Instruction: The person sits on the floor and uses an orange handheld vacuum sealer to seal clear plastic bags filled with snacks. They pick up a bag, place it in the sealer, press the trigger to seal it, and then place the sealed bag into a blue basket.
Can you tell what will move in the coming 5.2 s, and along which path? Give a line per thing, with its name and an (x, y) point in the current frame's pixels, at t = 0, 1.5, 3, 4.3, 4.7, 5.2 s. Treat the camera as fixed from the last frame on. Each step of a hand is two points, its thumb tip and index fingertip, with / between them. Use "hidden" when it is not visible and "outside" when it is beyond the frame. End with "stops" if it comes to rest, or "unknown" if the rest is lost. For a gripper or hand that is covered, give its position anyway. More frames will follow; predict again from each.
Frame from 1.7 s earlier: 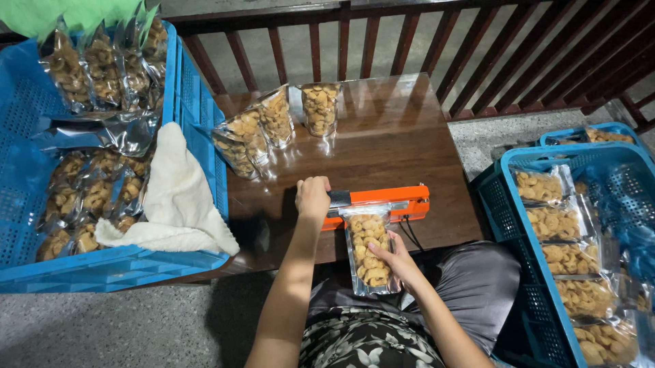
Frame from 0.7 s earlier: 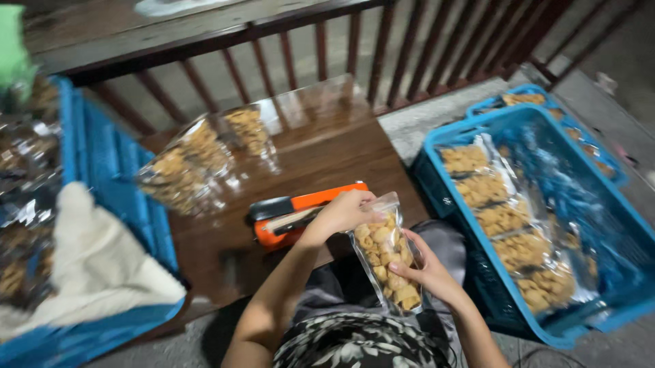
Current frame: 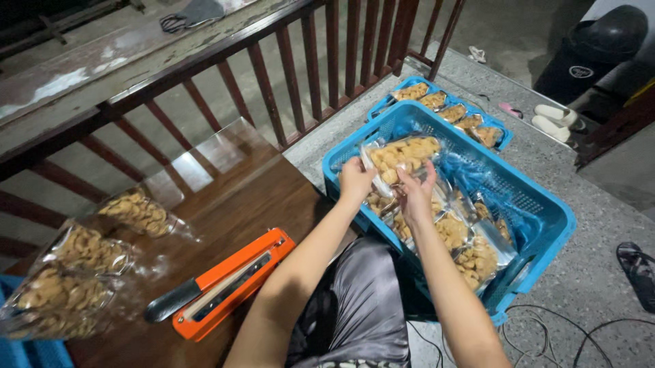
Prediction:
orange bag sealer: (225, 283) (225, 283) (228, 282) (237, 273) stops
clear snack bag: (402, 158) (393, 148) stops
clear snack bag: (46, 317) (35, 327) (252, 325) (246, 330) stops
left hand: (376, 170)/(373, 162) (38, 325)/(24, 314) (164, 316)/(162, 305) (173, 304)/(176, 298) stops
right hand: (400, 172)/(427, 160) (191, 261)/(185, 257) (249, 305)/(243, 312) (248, 305)/(243, 316) (250, 304)/(245, 317) (253, 308)/(256, 309)

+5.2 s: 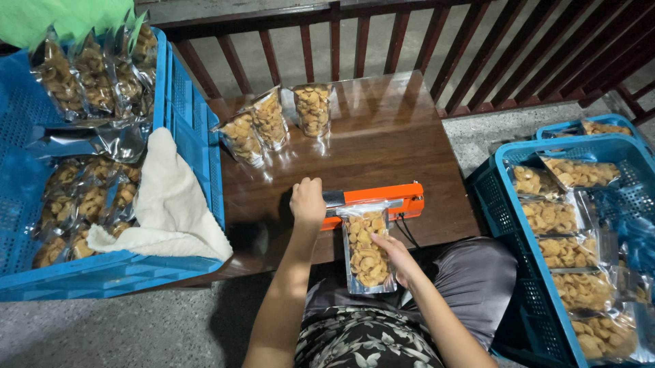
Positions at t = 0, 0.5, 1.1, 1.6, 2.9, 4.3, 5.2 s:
clear snack bag: (367, 248) (407, 260) (535, 249) (583, 247) (596, 204) stops
clear snack bag: (268, 120) (268, 120) (268, 120) (268, 120) (268, 120) (374, 183) (363, 246)
left hand: (314, 193)/(318, 189) (379, 196)/(379, 183) (521, 196)/(513, 188) (531, 207)/(539, 202) (412, 124)/(417, 130) (347, 134)/(356, 121) (315, 199)/(311, 187)
right hand: (373, 235)/(367, 238) (414, 257)/(405, 253) (552, 295)/(555, 261) (621, 298)/(620, 283) (467, 175)/(469, 163) (361, 218)/(382, 175) (364, 248)/(364, 235)

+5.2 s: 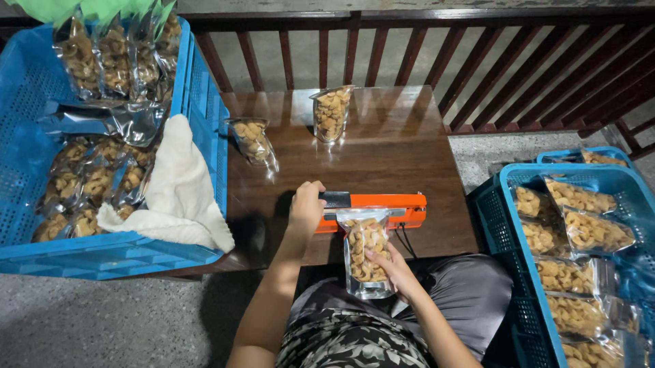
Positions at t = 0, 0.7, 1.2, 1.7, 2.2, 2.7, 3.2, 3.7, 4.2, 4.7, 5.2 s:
clear snack bag: (367, 251) (368, 252) (368, 252) (367, 252) (366, 254) (403, 265) (499, 288) (604, 274) (598, 262) (621, 271) (621, 271)
left hand: (324, 201)/(322, 188) (317, 197)/(321, 191) (317, 196)/(321, 191) (317, 196)/(321, 191) (318, 198)/(320, 192) (369, 196)/(368, 178) (469, 229)/(463, 224) (565, 265)/(560, 249) (549, 271)/(544, 248) (446, 151)/(456, 141) (331, 103)/(334, 99)
right hand: (370, 253)/(369, 241) (371, 251)/(370, 240) (371, 252)/(371, 242) (371, 253)/(373, 242) (368, 253)/(372, 247) (409, 270)/(404, 257) (569, 321)/(525, 289) (598, 288)/(612, 300) (597, 271)/(633, 267) (536, 222)/(550, 211) (403, 201)/(405, 188)

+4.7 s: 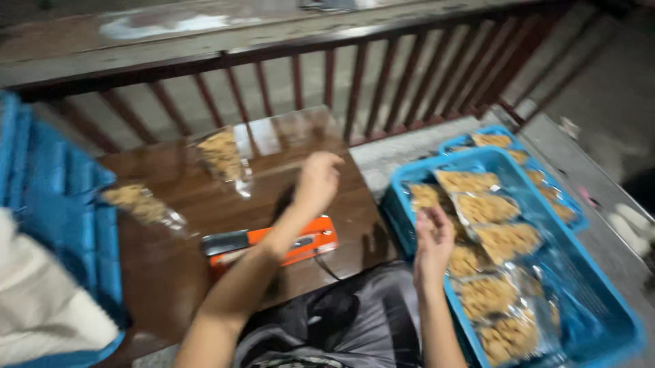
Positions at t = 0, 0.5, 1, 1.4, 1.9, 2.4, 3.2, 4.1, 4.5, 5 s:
clear snack bag: (223, 156) (231, 155) (228, 204) (273, 306) (274, 298) (273, 299) (271, 301) (276, 299) (298, 306) (413, 318)
left hand: (331, 171)/(336, 160) (213, 145)/(216, 141) (175, 163)/(179, 156) (220, 243)/(215, 230) (221, 252)/(217, 243) (216, 250)/(220, 244) (215, 247)/(219, 243) (215, 246)/(219, 241) (264, 241)/(263, 228) (385, 259)/(385, 252)
right hand: (422, 222)/(433, 208) (298, 231)/(299, 217) (256, 255)/(279, 206) (280, 308)/(285, 288) (278, 298)/(283, 280) (278, 296)/(282, 280) (277, 298)/(282, 282) (272, 312)/(290, 283) (303, 324)/(313, 291) (455, 341)/(465, 302)

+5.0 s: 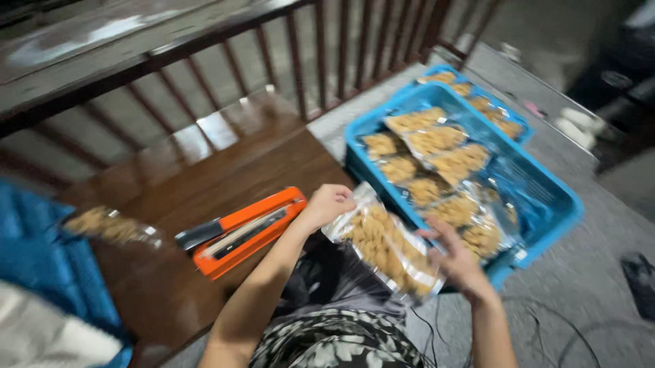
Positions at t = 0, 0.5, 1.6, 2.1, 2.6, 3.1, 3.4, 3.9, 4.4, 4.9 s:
orange bag sealer: (246, 230) (246, 230) (246, 230) (246, 230) (246, 230) (246, 230) (252, 228) (257, 226) (261, 227) (263, 226)
clear snack bag: (387, 245) (484, 197) (496, 184) stops
clear snack bag: (111, 227) (111, 227) (111, 227) (128, 232) (134, 240) (270, 270) (287, 280) (282, 266) stops
left hand: (353, 206)/(352, 201) (456, 204)/(447, 196) (269, 180)/(271, 173) (89, 222)/(79, 211) (83, 244)/(70, 227) (216, 242)/(213, 224) (203, 243)/(206, 233) (204, 252)/(202, 241) (200, 248)/(203, 243) (200, 246)/(205, 243)
right hand: (425, 250)/(428, 218) (509, 197)/(532, 202) (352, 185)/(347, 180) (241, 234)/(234, 239) (217, 266)/(212, 232) (262, 290)/(264, 250) (275, 278)/(275, 270) (264, 262)/(269, 255) stops

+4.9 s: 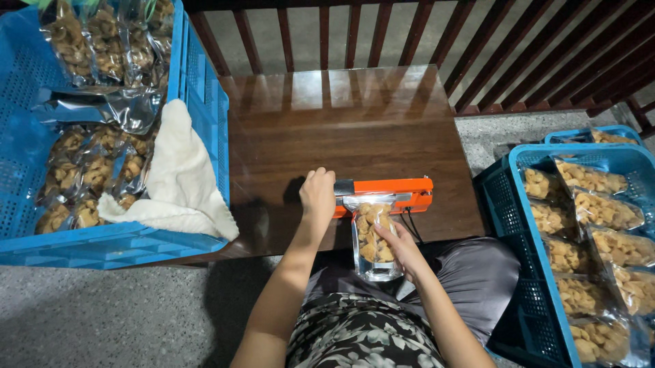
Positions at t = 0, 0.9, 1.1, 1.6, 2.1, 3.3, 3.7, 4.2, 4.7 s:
clear snack bag: (375, 237) (374, 238) (375, 238) (378, 243) (402, 262) (651, 314) outside outside outside
left hand: (327, 182)/(332, 182) (325, 184)/(332, 182) (325, 184)/(332, 183) (331, 190)/(338, 181) (360, 208)/(365, 198) (587, 298)/(586, 283) (604, 333)/(606, 328) (589, 292)/(589, 297) (453, 214)/(463, 199)
right hand: (379, 226)/(377, 221) (378, 226)/(377, 222) (379, 227)/(377, 222) (383, 232)/(376, 232) (405, 258)/(398, 244) (631, 351)/(649, 302) outside/(647, 316) (630, 290)/(630, 287) (467, 218)/(468, 207)

